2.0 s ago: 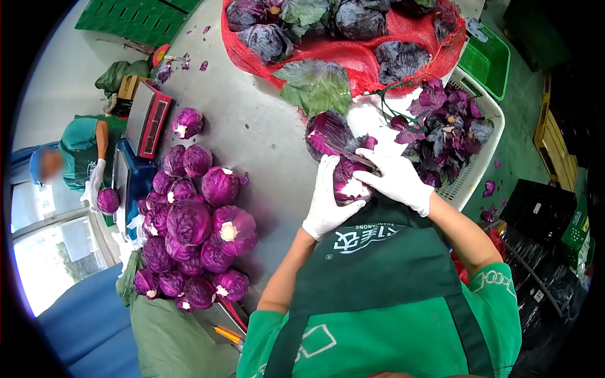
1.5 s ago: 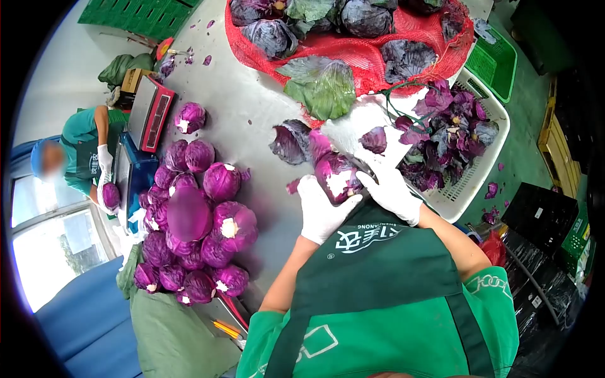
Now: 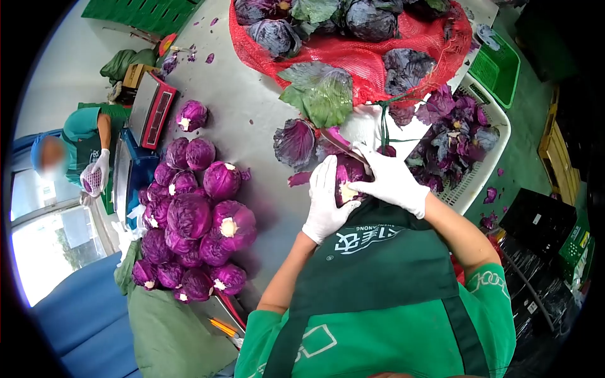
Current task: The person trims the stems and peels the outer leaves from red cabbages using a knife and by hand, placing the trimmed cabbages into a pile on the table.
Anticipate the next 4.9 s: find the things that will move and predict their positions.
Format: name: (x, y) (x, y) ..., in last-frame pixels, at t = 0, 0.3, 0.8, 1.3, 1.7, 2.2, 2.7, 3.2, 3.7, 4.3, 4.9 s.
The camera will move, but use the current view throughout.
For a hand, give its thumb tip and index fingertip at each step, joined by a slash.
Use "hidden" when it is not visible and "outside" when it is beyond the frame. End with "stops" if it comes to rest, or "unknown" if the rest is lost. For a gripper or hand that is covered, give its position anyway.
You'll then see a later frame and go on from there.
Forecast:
knife with wooden handle: (352, 153) (344, 155) (347, 154) (384, 143) (357, 170) (353, 174) (394, 141) (354, 166) (348, 166) (356, 149) (352, 152)
left hand: (359, 203)/(333, 159) (352, 203)/(341, 158) (354, 202)/(348, 157) (357, 199)/(329, 155) (368, 197)/(330, 156) (365, 197)/(328, 157) (364, 199)/(329, 158) (360, 195)/(328, 156) (368, 198)/(331, 153) (371, 196)/(332, 152) (360, 214)/(328, 168)
right hand: (350, 184)/(354, 141) (364, 164)/(368, 158) (361, 181)/(362, 152) (379, 160)/(389, 134) (366, 182)/(365, 156) (364, 186)/(363, 156) (394, 149)/(390, 138) (365, 177)/(360, 157) (360, 183)/(354, 153) (361, 163)/(364, 147) (348, 175)/(350, 156)

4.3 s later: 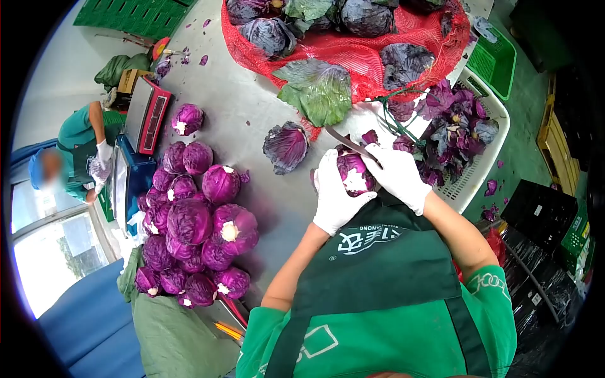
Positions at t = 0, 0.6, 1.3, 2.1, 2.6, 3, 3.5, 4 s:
small red cabbage: (354, 174) (345, 183) (356, 171) (354, 169) (356, 178) (344, 179) (356, 171) (366, 173)
knife with wooden handle: (356, 147) (353, 151) (359, 142) (370, 130) (361, 133) (340, 147) (378, 150) (381, 162)
left hand: (373, 195)/(332, 151) (363, 214)/(329, 168) (366, 185)/(337, 154) (364, 185)/(328, 156) (360, 202)/(344, 160) (359, 192)/(332, 158) (352, 162)/(338, 152) (371, 169)/(348, 151)
right hand: (362, 162)/(365, 145) (350, 175)/(351, 155) (370, 154)/(365, 146) (373, 147)/(369, 120) (361, 153)/(365, 141) (362, 164)/(357, 153) (375, 175)/(383, 149) (398, 176)/(393, 162)

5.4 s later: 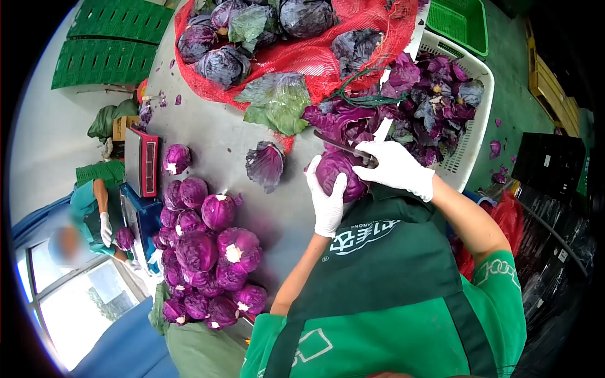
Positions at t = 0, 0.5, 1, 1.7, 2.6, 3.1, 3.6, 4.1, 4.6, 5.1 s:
small red cabbage: (340, 175) (341, 178) (326, 179) (321, 178) (312, 175) (306, 172) (248, 170) (182, 145) (179, 156) (176, 166)
red cabbage: (225, 65) (225, 65) (225, 65) (225, 65) (225, 65) (225, 65) (225, 65) (225, 65) (225, 65) (235, 75)
knife with wooden handle: (349, 149) (350, 151) (334, 168) (340, 154) (333, 145) (349, 148) (342, 130) (262, 167) (381, 106) (348, 99)
dark veined cabbage leaf: (265, 164) (265, 164) (265, 164) (265, 164) (265, 164) (265, 164) (265, 166) (265, 167) (374, 123) hidden
left hand: (344, 174)/(320, 156) (349, 183)/(322, 158) (324, 172)/(308, 160) (306, 183)/(296, 161) (280, 173)/(296, 154) (272, 175)/(290, 155) (216, 176)/(241, 150) (196, 140)/(178, 136) (165, 104)/(157, 104) (216, 66)/(207, 65)
right hand: (358, 168)/(361, 154) (352, 164)/(354, 153) (343, 190)/(339, 158) (338, 167)/(346, 159) (321, 163)/(321, 151) (336, 166)/(331, 138) (332, 146)/(326, 141) (262, 186)/(246, 175) (368, 123)/(359, 105) (425, 100)/(422, 85)

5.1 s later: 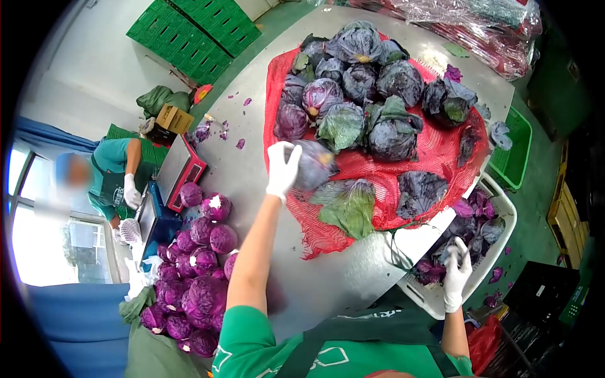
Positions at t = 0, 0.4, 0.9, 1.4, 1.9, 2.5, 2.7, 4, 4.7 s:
red cabbage: (310, 164) (341, 209) (369, 272) (367, 267) (362, 269) (356, 265) (356, 266) (343, 287) (346, 290)
knife with wooden handle: (396, 235) (377, 224) (398, 262) (395, 254) (471, 237) (383, 272) (382, 274) (452, 244) (395, 270)
cabbage stem end with outer leaves: hidden hidden hidden hidden (403, 248) (403, 248) (403, 248) (463, 233) hidden
left hand: (298, 151)/(290, 144) (331, 223)/(315, 199) (368, 280)/(354, 249) (367, 264)/(355, 238) (367, 277)/(357, 249) (363, 275)/(352, 240) (365, 277)/(351, 239) (339, 293)/(335, 266) (346, 301)/(338, 258)
right hand: (452, 252)/(455, 238) (358, 210)/(364, 204) (378, 281)/(399, 252) (393, 258)/(395, 244) (446, 257)/(462, 234) (390, 291)/(393, 277) (385, 293)/(390, 287) (444, 246)/(439, 249) (396, 245)/(398, 240)

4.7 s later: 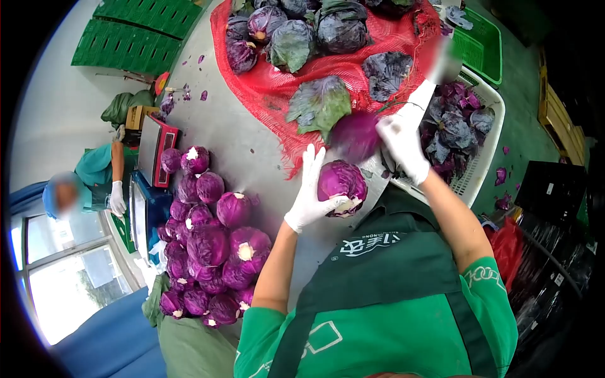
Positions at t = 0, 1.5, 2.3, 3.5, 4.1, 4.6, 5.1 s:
red cabbage: (341, 188) (338, 184) (331, 185) (341, 175) stops
knife with wooden handle: (388, 154) (352, 176) (384, 154) (350, 156) (355, 177) (346, 164) (345, 150)
cupped purple cabbage leaf: (356, 136) (431, 59) stops
left hand: (344, 197)/(319, 149) (335, 188)/(313, 185) (314, 189)/(310, 183) (341, 173)/(324, 158) (345, 180)/(327, 158) (341, 175)/(326, 156) (345, 177)/(328, 152)
right hand: (378, 125)/(380, 122) (358, 186)/(363, 161) (379, 165)/(382, 160) (362, 165)/(350, 148) (369, 187)/(364, 160) (362, 174)/(352, 151) (356, 170)/(347, 144)

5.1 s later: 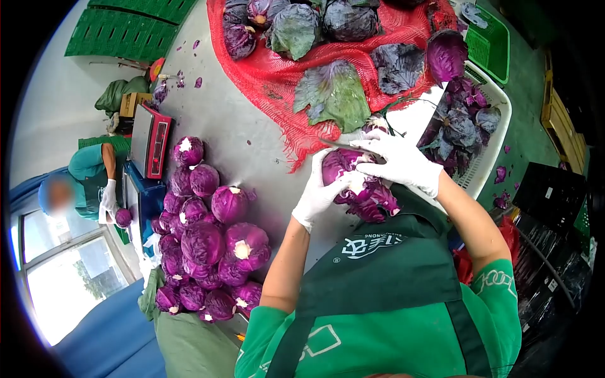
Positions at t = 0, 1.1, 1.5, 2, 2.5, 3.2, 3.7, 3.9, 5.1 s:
red cabbage: (349, 174) (348, 159) (360, 156) (366, 154) (360, 159) (359, 145) (359, 149) (358, 152) (337, 161)
knife with wooden handle: (352, 148) (357, 131) (364, 130) (358, 119) (377, 104) (387, 127) (392, 112) (388, 98) (414, 88)
left hand: (350, 177)/(333, 149) (351, 165)/(325, 134) (371, 169)/(340, 133) (378, 167)/(348, 130) (363, 178)/(344, 132) (370, 165)/(336, 119) (371, 170)/(337, 127) (366, 173)/(337, 130) (345, 167)/(313, 146)
right hand: (363, 171)/(354, 141) (360, 154)/(358, 128) (369, 148)/(374, 132) (373, 139)/(381, 130) (383, 121)/(386, 108) (381, 147)/(377, 124) (392, 128)/(387, 114) (392, 114)/(393, 99) (409, 102)/(416, 92)

